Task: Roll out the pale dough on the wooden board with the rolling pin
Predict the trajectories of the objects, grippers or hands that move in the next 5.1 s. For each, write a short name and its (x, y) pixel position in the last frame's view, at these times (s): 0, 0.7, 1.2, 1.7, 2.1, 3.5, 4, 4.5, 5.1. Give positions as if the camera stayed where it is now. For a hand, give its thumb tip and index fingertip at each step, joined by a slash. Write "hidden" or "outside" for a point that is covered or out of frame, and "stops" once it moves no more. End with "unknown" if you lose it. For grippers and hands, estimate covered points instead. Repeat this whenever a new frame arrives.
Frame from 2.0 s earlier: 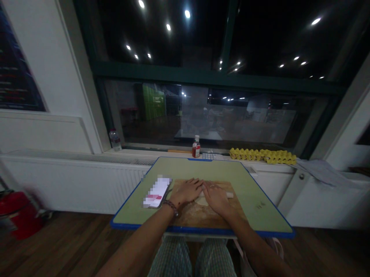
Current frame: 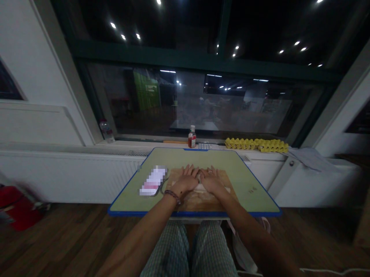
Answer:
wooden rolling pin: (202, 188) (200, 187) (201, 181) (200, 182) (200, 181) (198, 175) stops
left hand: (197, 179)/(199, 170) (197, 178)/(199, 172) (192, 166)/(190, 164) (192, 168)/(189, 169) (192, 166)/(192, 167) (194, 166)/(189, 168) (195, 163)/(191, 168) (200, 167)/(193, 171) (194, 163)/(192, 167)
right hand: (202, 176)/(201, 172) (200, 177)/(198, 173) (203, 162)/(203, 163) (200, 165)/(197, 165) (201, 171)/(203, 172) (196, 164)/(196, 164) unknown

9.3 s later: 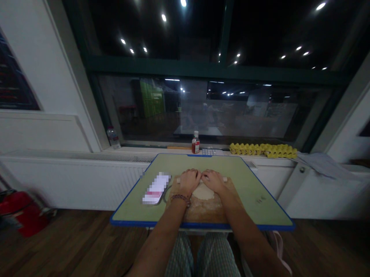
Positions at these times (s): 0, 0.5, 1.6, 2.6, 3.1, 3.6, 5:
wooden rolling pin: (202, 181) (201, 181) (205, 178) (210, 177) (210, 178) (208, 176) (206, 179)
right hand: (203, 176)/(203, 177) (203, 176)/(203, 176) (208, 172)/(209, 173) (212, 172)/(213, 173) (205, 175)/(207, 177) (216, 165)/(218, 171) (205, 174)/(207, 178)

